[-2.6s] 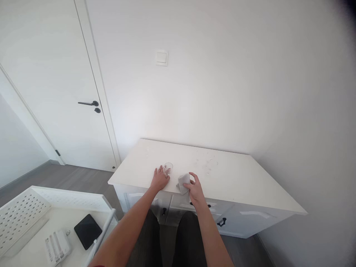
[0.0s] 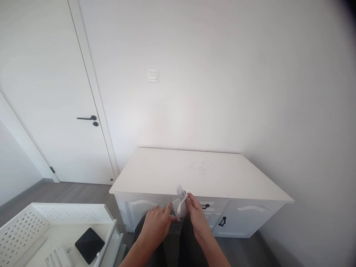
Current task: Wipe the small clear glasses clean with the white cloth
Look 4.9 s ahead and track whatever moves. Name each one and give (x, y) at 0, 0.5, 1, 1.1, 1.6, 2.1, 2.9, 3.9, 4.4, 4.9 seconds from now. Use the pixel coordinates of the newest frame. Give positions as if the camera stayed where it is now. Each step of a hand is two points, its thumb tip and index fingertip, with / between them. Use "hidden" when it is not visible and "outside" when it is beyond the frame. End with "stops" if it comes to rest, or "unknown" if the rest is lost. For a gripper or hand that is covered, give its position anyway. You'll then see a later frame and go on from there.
small clear stemmed glass: (175, 208) (177, 202) (184, 209) (182, 207) (174, 209) (178, 214) (185, 223) (177, 205) (162, 201) (173, 202)
white cloth: (181, 203) (188, 199) (193, 207) (193, 209) (182, 204) (170, 205) (204, 228) (189, 214) (170, 216) (184, 216)
left hand: (170, 214)/(172, 204) (180, 211)/(180, 216) (181, 213)/(186, 206) (182, 215)/(185, 217) (176, 213)/(175, 217) (168, 211)/(160, 229) (186, 233)/(175, 237) (188, 216)/(183, 211) (172, 209)/(169, 207) (179, 205)/(175, 205)
right hand: (186, 195)/(181, 194) (198, 202)/(198, 191) (199, 204)/(196, 201) (199, 209)/(196, 196) (186, 198)/(179, 193) (177, 201)/(172, 190) (196, 216)/(196, 217) (187, 213)/(186, 205) (184, 209)/(179, 205) (189, 206)/(191, 208)

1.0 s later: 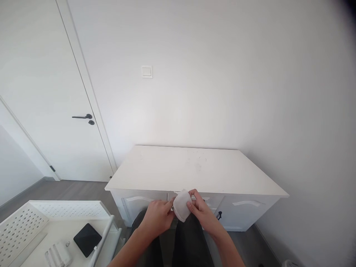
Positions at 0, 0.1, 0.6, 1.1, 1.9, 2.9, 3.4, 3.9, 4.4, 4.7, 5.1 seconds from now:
small clear stemmed glass: (174, 207) (172, 206) (164, 208) (167, 212) (172, 221) (167, 203) (153, 200) (163, 200) (163, 192) (162, 201) (163, 227)
white cloth: (182, 205) (182, 207) (171, 202) (158, 204) (190, 226) (180, 212) (160, 214) (175, 214) (171, 221) (179, 213) (177, 229)
left hand: (171, 211)/(177, 204) (172, 213)/(175, 215) (166, 211)/(165, 215) (157, 209)/(149, 227) (173, 230)/(162, 235) (177, 214)/(173, 209) (161, 207)/(159, 206) (169, 203)/(166, 203) (171, 199)/(168, 199) (168, 204)/(165, 205) (166, 234)/(156, 238)
right hand: (188, 202)/(187, 199) (187, 207)/(186, 194) (175, 196)/(169, 192) (165, 200)/(161, 188) (183, 214)/(184, 215) (177, 211)/(177, 203) (173, 207)/(169, 203) (179, 204)/(182, 206) (179, 209)/(178, 213) (184, 202)/(189, 206) (176, 204)/(177, 210)

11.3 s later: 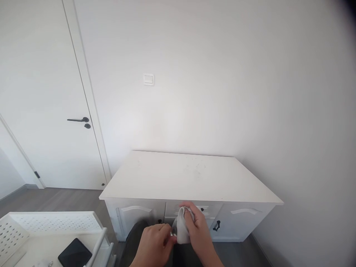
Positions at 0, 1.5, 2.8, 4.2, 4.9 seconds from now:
small clear stemmed glass: (175, 228) (170, 210) (172, 217) (171, 217) (167, 223)
white cloth: (183, 225) (202, 207) (177, 217) (175, 244) (170, 250)
left hand: (168, 235)/(167, 244) (167, 218)/(166, 235) (173, 225)/(173, 244) (176, 216)/(179, 206) (177, 224)/(178, 219)
right hand: (185, 211)/(179, 209) (215, 203)/(209, 199) (183, 218)/(181, 209) (166, 237)/(167, 234) (162, 238)/(163, 222)

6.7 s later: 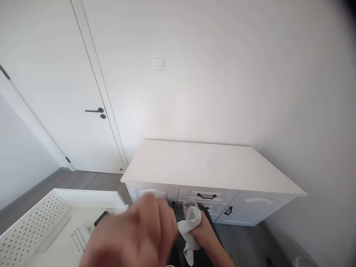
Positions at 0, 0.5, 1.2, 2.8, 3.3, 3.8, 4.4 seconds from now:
small clear stemmed glass: (190, 211) (181, 197) (181, 198) (171, 193) (188, 202) (193, 214) (183, 189)
white cloth: (189, 233) (180, 214) (183, 226) (200, 186) (184, 212) (192, 220) (183, 195)
left hand: (156, 208)/(162, 206) (180, 176)/(184, 180) (196, 195)/(194, 201) (160, 178)/(166, 184) unknown
right hand: (187, 226)/(193, 223) (176, 210)/(177, 204) (173, 214)/(173, 210) (205, 181)/(200, 179) (178, 207)/(179, 193) (186, 232)/(186, 223) (176, 196)/(177, 187)

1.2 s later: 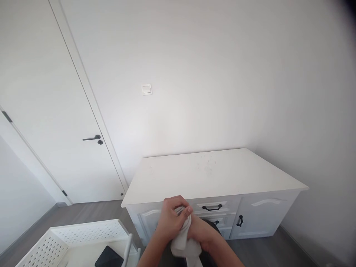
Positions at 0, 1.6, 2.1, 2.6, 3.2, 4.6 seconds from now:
small clear stemmed glass: (180, 212) (170, 209) (187, 216) (195, 228) (183, 203) (174, 217)
white cloth: (186, 243) (198, 197) (185, 227) (193, 234) (182, 209) hidden
left hand: (192, 206)/(192, 213) (158, 195)/(164, 201) unknown
right hand: (175, 231)/(174, 227) (201, 191)/(197, 189) (178, 223)/(178, 207) (188, 248)/(189, 239) (175, 211)/(176, 202) unknown

